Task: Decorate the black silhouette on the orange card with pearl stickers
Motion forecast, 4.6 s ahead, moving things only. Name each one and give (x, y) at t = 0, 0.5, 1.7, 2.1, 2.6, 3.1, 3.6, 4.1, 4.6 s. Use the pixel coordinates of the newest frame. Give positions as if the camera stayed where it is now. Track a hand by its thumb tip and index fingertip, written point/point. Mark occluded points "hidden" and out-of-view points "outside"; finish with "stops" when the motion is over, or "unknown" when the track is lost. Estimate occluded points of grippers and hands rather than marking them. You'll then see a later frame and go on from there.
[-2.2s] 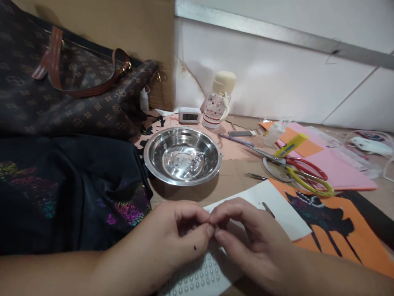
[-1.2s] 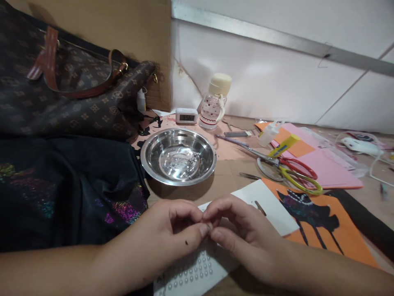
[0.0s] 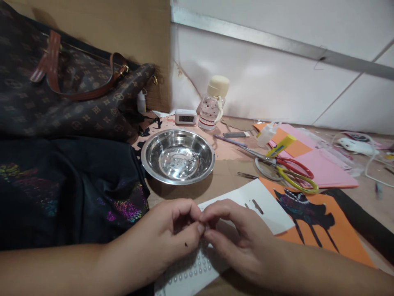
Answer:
small white pearl sticker: (203, 226) (203, 226) (205, 216) (206, 215) (206, 216) (205, 223) (205, 222) (209, 214) (214, 203)
left hand: (209, 230)/(200, 234) (207, 233)/(199, 232) (206, 224)/(201, 231) (206, 217)/(205, 231) (209, 220)/(201, 228) (208, 226)/(201, 229) (208, 227)/(202, 231) (209, 212)/(207, 228) (213, 214)/(197, 227)
right hand: (208, 232)/(202, 227) (205, 233)/(201, 231) (207, 220)/(207, 222) (209, 213)/(205, 213) (207, 218)/(205, 220) (208, 223)/(205, 224) (207, 229)/(202, 231) (214, 213)/(210, 220) (218, 199)/(224, 198)

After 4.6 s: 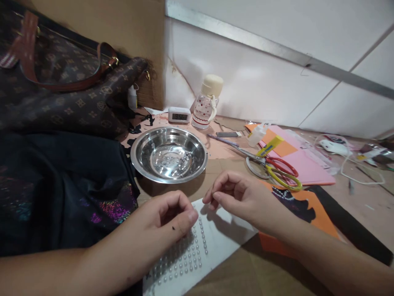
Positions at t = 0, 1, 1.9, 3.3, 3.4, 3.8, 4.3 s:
small white pearl sticker: (206, 201) (198, 210) (214, 243) hidden hidden hidden hidden
left hand: (204, 212)/(188, 226) (203, 216)/(192, 229) (208, 231)/(195, 234) (209, 228)/(197, 234) (209, 227)/(196, 236) (210, 229)/(197, 238) (208, 220)/(196, 241)
right hand: (210, 197)/(216, 196) (207, 200)/(211, 199) (220, 241)/(214, 247) (224, 249)/(215, 250) (224, 249)/(215, 251) (225, 249)/(215, 252) (226, 246)/(217, 254)

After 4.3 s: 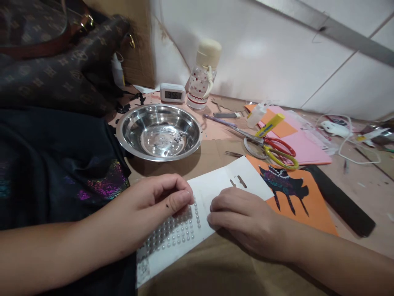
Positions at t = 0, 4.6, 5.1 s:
right hand: (218, 219)/(209, 226) (178, 129)/(170, 126) (172, 127)/(163, 132)

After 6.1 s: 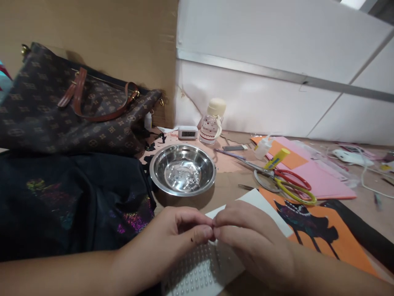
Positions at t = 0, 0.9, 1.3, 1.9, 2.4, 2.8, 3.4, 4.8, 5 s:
small white pearl sticker: (213, 229) (215, 224) (211, 230) (211, 232) (211, 232) (212, 232) (208, 238) (212, 235) (212, 231)
left hand: (219, 233)/(217, 240) (212, 228)/(212, 241) (212, 235)/(212, 248) (210, 235)/(206, 242) (214, 239)/(212, 246) (210, 236)/(209, 246) (205, 245)/(201, 251) (210, 235)/(214, 251) (213, 233)/(216, 249)
right hand: (227, 241)/(211, 237) (219, 224)/(219, 219) (212, 230)/(210, 236) (214, 235)/(212, 237) (212, 231)/(210, 233) (209, 232)/(208, 225) (207, 241)/(206, 232) (210, 237)/(208, 230) (211, 230)/(209, 225)

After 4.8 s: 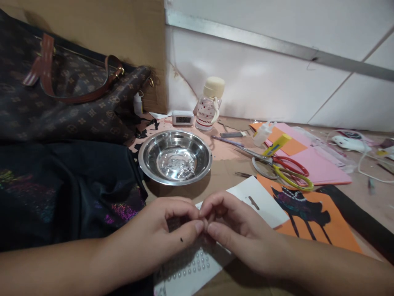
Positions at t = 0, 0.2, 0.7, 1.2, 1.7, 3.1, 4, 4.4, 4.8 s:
left hand: (204, 224)/(207, 240) (207, 223)/(209, 239) (208, 226)/(206, 237) (208, 227)/(209, 237) (200, 229)/(205, 242) (207, 231)/(217, 240) (196, 229)/(203, 248) (200, 227)/(210, 240) (205, 230)/(215, 237)

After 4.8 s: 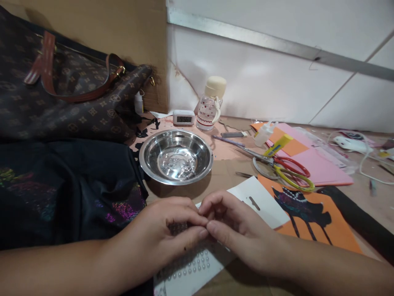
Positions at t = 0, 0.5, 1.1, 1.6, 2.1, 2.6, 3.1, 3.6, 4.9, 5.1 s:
left hand: (206, 230)/(216, 238) (196, 232)/(209, 248) (196, 229)/(212, 238) (204, 227)/(214, 238) (198, 227)/(200, 248) (198, 228)/(198, 245) (199, 224)/(206, 235) (199, 223)/(215, 230) (207, 226)/(199, 226) (207, 218)/(206, 216)
right hand: (204, 224)/(201, 216) (205, 226)/(200, 217) (203, 227)/(198, 216) (206, 222)/(200, 214) (204, 229)/(198, 215) (202, 233)/(197, 215) (201, 229)/(197, 215) (207, 224)/(198, 211) (203, 219)/(201, 227) (208, 214)/(206, 219)

